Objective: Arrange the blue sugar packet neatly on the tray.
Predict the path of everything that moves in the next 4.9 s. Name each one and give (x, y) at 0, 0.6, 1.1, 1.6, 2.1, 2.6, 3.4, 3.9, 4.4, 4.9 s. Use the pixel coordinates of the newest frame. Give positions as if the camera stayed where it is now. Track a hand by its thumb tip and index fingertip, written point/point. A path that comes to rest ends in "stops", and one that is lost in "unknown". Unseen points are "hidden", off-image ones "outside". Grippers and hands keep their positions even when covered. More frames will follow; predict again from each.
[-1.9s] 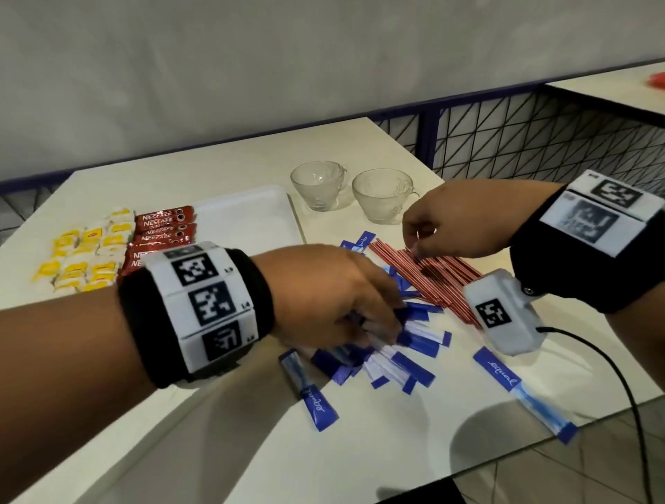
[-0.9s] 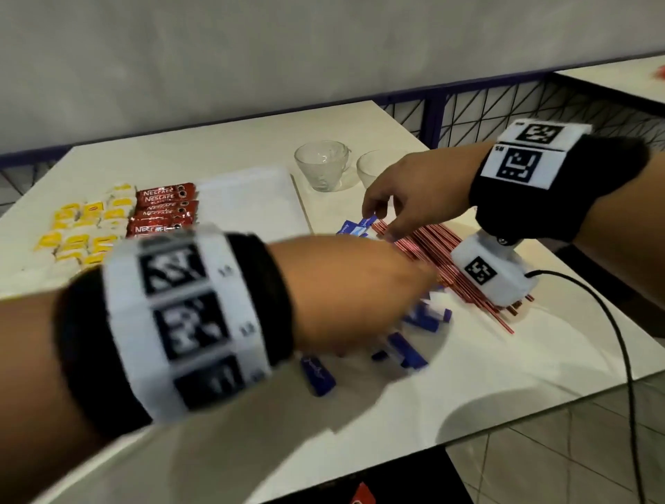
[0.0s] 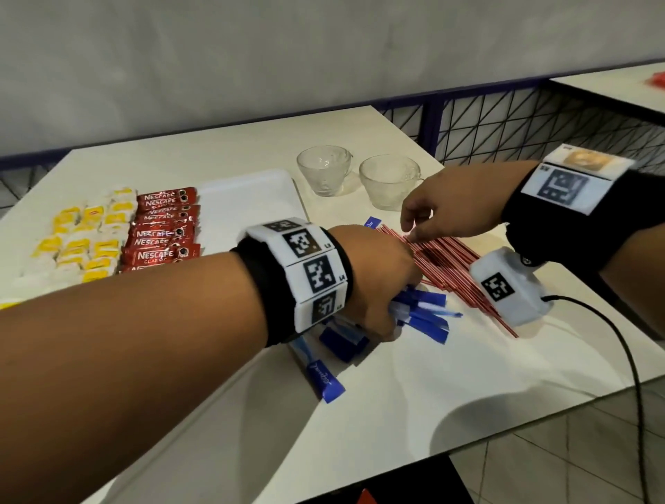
bunch of blue sugar packets: (416, 310) (423, 291) (224, 127) (106, 128) (76, 139) (104, 144) outside outside outside (7, 127)
blue sugar packet: hidden hidden hidden outside outside outside (120, 154) (152, 173) (141, 171) (141, 171)
left hand: (406, 329)/(402, 294) (398, 287)/(410, 274) (254, 132)/(256, 136) (146, 139)/(152, 132) (122, 138)/(137, 158) (137, 158)/(140, 172) (44, 115)/(32, 131) (42, 108)/(32, 123) (53, 122)/(49, 131) (47, 116)/(78, 121)
right hand: (403, 233)/(402, 230) (400, 215)/(398, 215) (289, 115)/(301, 132) (161, 159)/(169, 160) (161, 137)/(182, 133) (183, 145)/(186, 147) (198, 165)/(203, 167) (216, 182)/(216, 185) (198, 171)/(209, 169) (57, 119)/(56, 125)

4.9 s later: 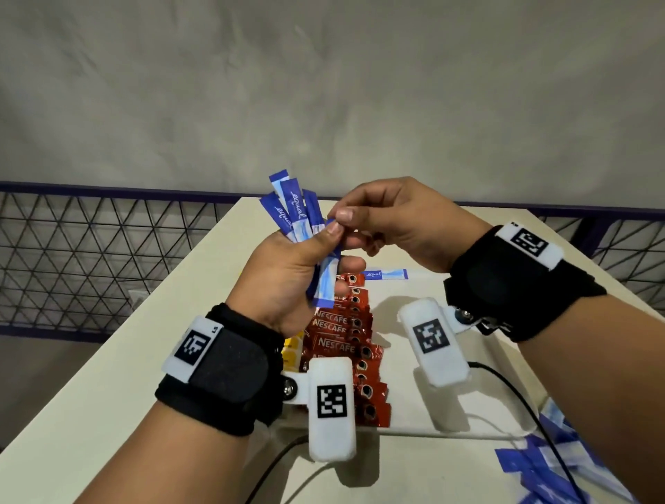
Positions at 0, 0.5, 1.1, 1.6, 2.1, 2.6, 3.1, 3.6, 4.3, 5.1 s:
bunch of blue sugar packets: (299, 220) (296, 218) (286, 211) (286, 211) (290, 211) (291, 211) (289, 209) (282, 206) (281, 204) (296, 219)
blue sugar packet: (328, 275) (348, 221) (386, 245) (390, 280) (386, 280) (383, 280) hidden hidden hidden (387, 277)
left hand: (339, 219)/(348, 220) (334, 209)/(344, 221) (321, 211)/(321, 218) (324, 210)/(322, 220) (328, 212)/(324, 221) (329, 212)/(325, 221) (327, 210)/(325, 216) (321, 206)/(319, 212) (321, 203)/(319, 210) (333, 219)/(343, 223)
right hand: (337, 218)/(331, 222) (369, 184)/(372, 187) (382, 241)/(385, 243) (387, 275)/(388, 274) (385, 273)/(386, 276) (382, 273)/(384, 274) (347, 291)/(355, 286) (347, 288)/(355, 283) (347, 296)/(353, 288) (334, 209)/(329, 231)

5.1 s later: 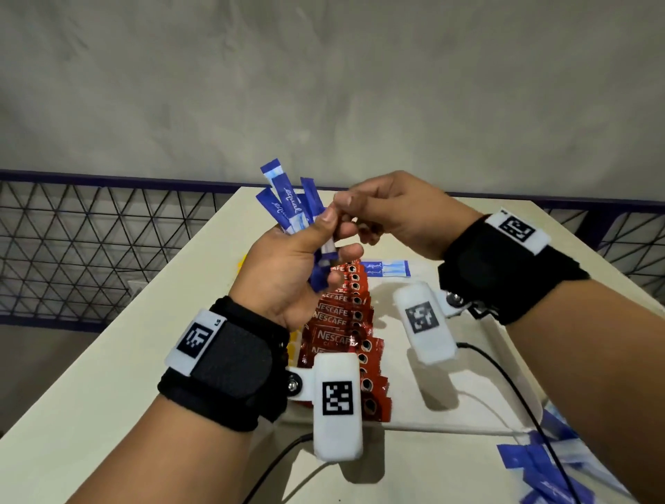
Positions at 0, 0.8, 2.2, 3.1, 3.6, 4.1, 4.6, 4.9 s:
bunch of blue sugar packets: (295, 208) (300, 198) (283, 191) (304, 204) (318, 223) (312, 219) (325, 213) (337, 213)
blue sugar packet: hidden (375, 192) (396, 274) stops
blue sugar packet: hidden hidden hidden (328, 208) (369, 227) (368, 238) (368, 237) (381, 247)
blue sugar packet: hidden hidden hidden (309, 181) (335, 199) (339, 205) (350, 199) (363, 199)
left hand: (334, 208)/(343, 212) (339, 204)/(340, 208) (323, 207)/(314, 208) (338, 216)/(341, 218) (351, 215)/(374, 238) (335, 225)/(346, 234) (339, 214)/(343, 235) (350, 211)/(354, 219)
right hand: (334, 198)/(329, 220) (355, 192)/(357, 181) (387, 270)/(384, 266) (365, 216)/(371, 225) (376, 210)/(376, 209) (387, 230)/(386, 227) (389, 236)/(386, 234) (372, 237)/(367, 240)

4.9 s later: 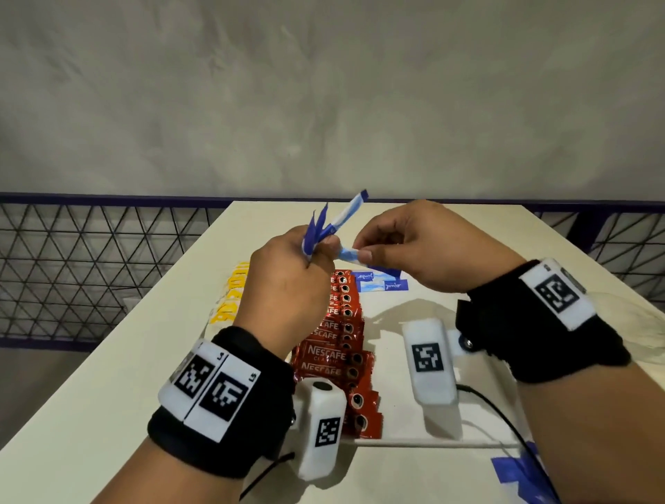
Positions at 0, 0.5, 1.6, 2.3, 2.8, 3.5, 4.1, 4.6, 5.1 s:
bunch of blue sugar packets: (320, 229) (288, 210) (291, 219) (321, 238) (305, 227) (304, 226) (307, 232) hidden hidden
blue sugar packet: (366, 261) (391, 288) (380, 290) stops
blue sugar packet: (346, 213) (308, 190) (319, 191) (343, 258) (390, 281) (385, 294) stops
blue sugar packet: hidden hidden hidden hidden hidden hidden (319, 232) (335, 212) (392, 297)
left hand: (333, 226)/(338, 234) (301, 209)/(313, 217) (326, 218)/(344, 242) (327, 242)/(331, 253) (317, 227)/(319, 230) (318, 225)/(316, 229) (357, 259)/(349, 277) (323, 227)/(335, 243) (309, 222)/(320, 236)
right hand: (356, 250)/(352, 254) (389, 281)/(387, 280) (326, 201)/(320, 217) (348, 247)/(335, 238) (385, 278)/(384, 278) (379, 286)/(380, 284) (315, 226)/(315, 231) (339, 216)/(337, 222) (394, 286)/(391, 294)

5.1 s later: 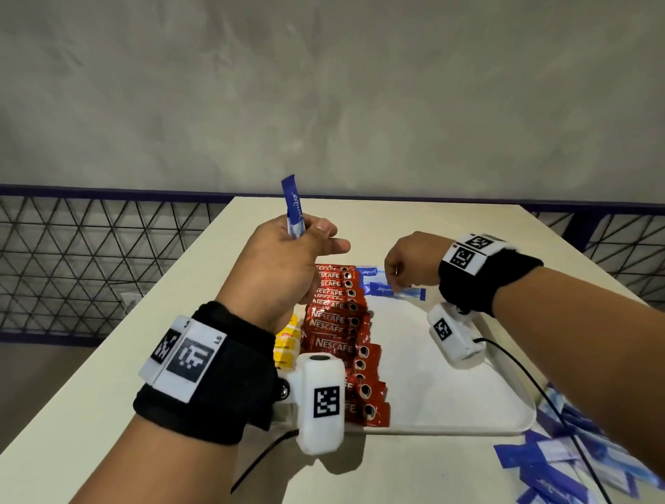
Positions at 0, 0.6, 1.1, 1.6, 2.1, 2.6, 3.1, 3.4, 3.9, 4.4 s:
blue sugar packet: (294, 207) (296, 206) (339, 230) (374, 241) (369, 262) (369, 233) (380, 260) (379, 265) (392, 295) (388, 297)
blue sugar packet: hidden hidden (326, 246) (335, 256) (313, 238) (293, 240) (313, 245) (293, 236) (292, 230) (299, 231)
left hand: (321, 217)/(331, 231) (324, 216)/(333, 231) (359, 251)/(362, 273) (380, 265)/(376, 279) (367, 240)/(364, 241) (343, 247)/(333, 251) (352, 251)/(352, 260) (333, 242)/(332, 246) (332, 233)/(332, 239) (339, 234)/(336, 241)
right hand: (398, 281)/(395, 289) (384, 284)/(386, 285) (363, 219)/(361, 235) (376, 235)/(375, 241) (370, 259)/(368, 259) (390, 219)/(390, 220) (387, 246)/(382, 239) (388, 258)/(386, 261) (395, 287)/(392, 286) (390, 288)/(395, 286)

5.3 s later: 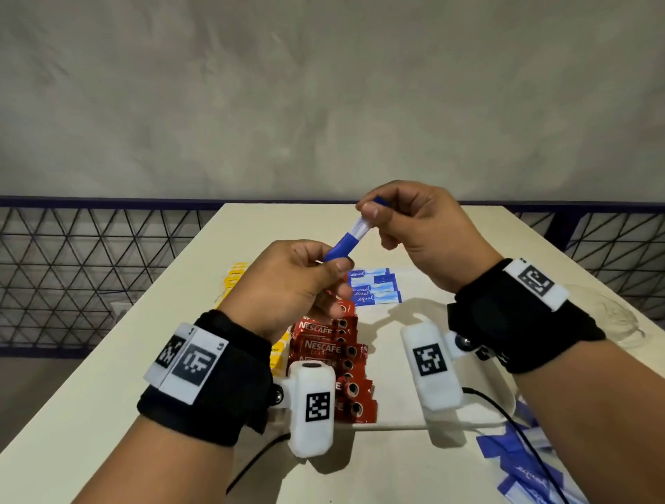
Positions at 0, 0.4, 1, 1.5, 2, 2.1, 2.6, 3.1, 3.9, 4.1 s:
blue sugar packet: (353, 235) (341, 241) (363, 272) (379, 304) (390, 309) (392, 310) (407, 317) stops
bunch of blue sugar packets: (525, 457) (525, 457) (525, 457) (525, 457) (525, 457) (525, 457) outside outside (642, 444) (614, 403)
left hand: (345, 260)/(354, 263) (307, 235)/(318, 227) (331, 251)/(330, 249) (330, 252)/(331, 260) (419, 304)/(414, 308) (477, 361)/(467, 353) outside outside/(618, 471) (588, 437)/(557, 407) (569, 386)/(546, 366)
right hand: (363, 206)/(358, 209) (356, 237)/(348, 227) (361, 269)/(356, 268) (376, 302)/(376, 296) (444, 302)/(455, 297) (483, 329)/(493, 326) (608, 404)/(609, 393) (605, 405)/(592, 381) (587, 372)/(585, 376) (572, 371)/(556, 360)

